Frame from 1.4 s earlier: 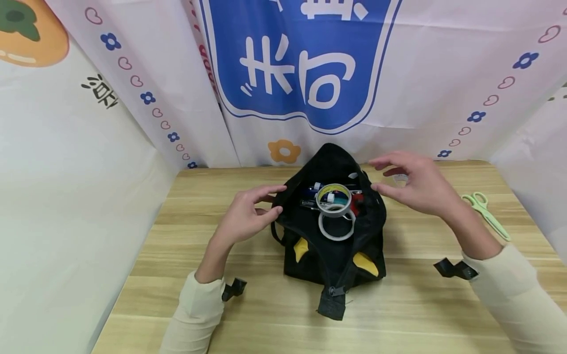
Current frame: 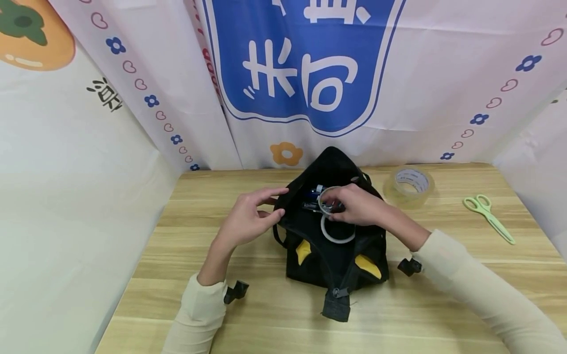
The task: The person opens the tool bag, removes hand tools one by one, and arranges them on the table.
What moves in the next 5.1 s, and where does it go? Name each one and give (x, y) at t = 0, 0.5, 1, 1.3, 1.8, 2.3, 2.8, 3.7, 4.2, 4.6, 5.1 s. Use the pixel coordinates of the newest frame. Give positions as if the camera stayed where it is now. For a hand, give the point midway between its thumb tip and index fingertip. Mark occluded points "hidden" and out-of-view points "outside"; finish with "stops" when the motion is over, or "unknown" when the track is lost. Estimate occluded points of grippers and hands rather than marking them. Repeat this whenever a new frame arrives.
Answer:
white tape roll with yellow core: (334, 201) (334, 202) (336, 186) (353, 170) (390, 162) (422, 161) (443, 167) (449, 181) (449, 187) stops
right hand: (317, 211) (320, 213) (321, 196) (337, 181) (375, 172) (407, 169) (429, 173) (434, 185) (427, 189) (428, 182) (407, 176)

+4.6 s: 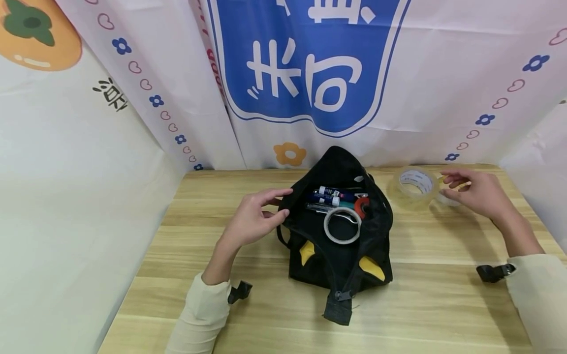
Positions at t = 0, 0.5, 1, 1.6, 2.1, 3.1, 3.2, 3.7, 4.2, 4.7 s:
white tape roll with red-printed core: (342, 225) (342, 225) (342, 225) (342, 225) (342, 225) (341, 228) (341, 227) (347, 221) (361, 215) (366, 209)
right hand: (432, 183) (411, 177) (372, 181) (325, 196) (317, 206) (318, 217) (317, 216) (329, 205) (344, 198) (347, 193)

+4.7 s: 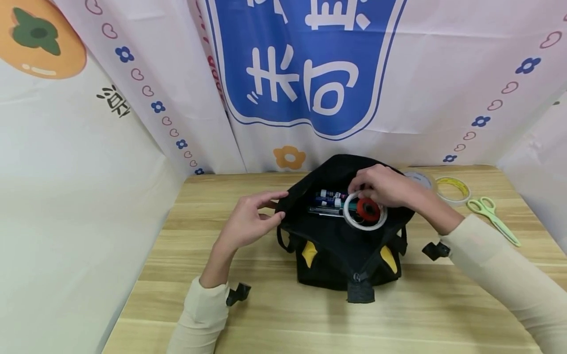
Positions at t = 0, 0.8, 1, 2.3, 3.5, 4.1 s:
white tape roll with red-printed core: (365, 210) (381, 196) (391, 191) (460, 219) stops
right hand: (346, 194) (364, 178) (377, 173) (452, 203) (418, 177) (368, 164)

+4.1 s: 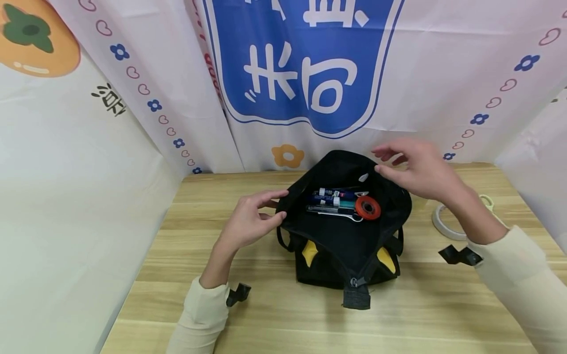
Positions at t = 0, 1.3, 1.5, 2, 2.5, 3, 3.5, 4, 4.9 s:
blue and white glue stick: (336, 201) hidden hidden (335, 200) (333, 197) (353, 183) (406, 178) (445, 200) (420, 235)
right hand: (366, 162) (313, 197) (313, 200) (316, 200) (321, 194) (346, 183) (402, 178) (439, 199) (412, 233)

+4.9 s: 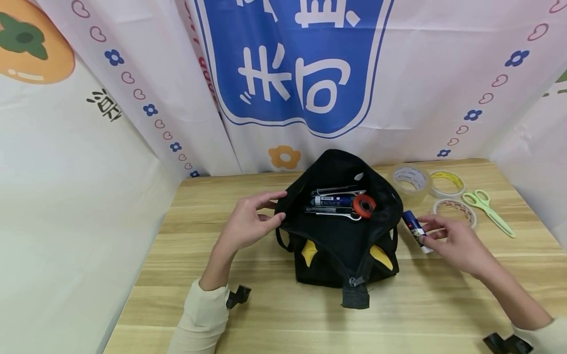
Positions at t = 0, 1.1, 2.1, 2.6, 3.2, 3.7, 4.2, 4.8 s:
blue and white glue stick: (417, 232) (412, 243) stops
right hand: (410, 230) (406, 211) (360, 178) (334, 181) (316, 187) (317, 191) (320, 198) (320, 192)

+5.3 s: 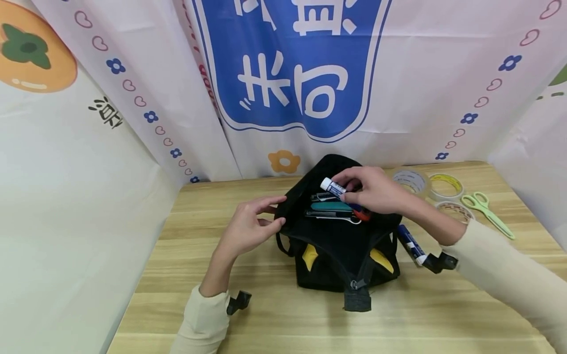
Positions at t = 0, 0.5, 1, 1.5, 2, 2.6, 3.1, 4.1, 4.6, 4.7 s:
blue and white glue stick: (343, 195) (382, 189) (419, 205) (426, 225) (429, 241) (428, 247) stops
right hand: (329, 190) (370, 184) (406, 199) (412, 218) (416, 233) (414, 237) (416, 203) (342, 181) (318, 192) (315, 194)

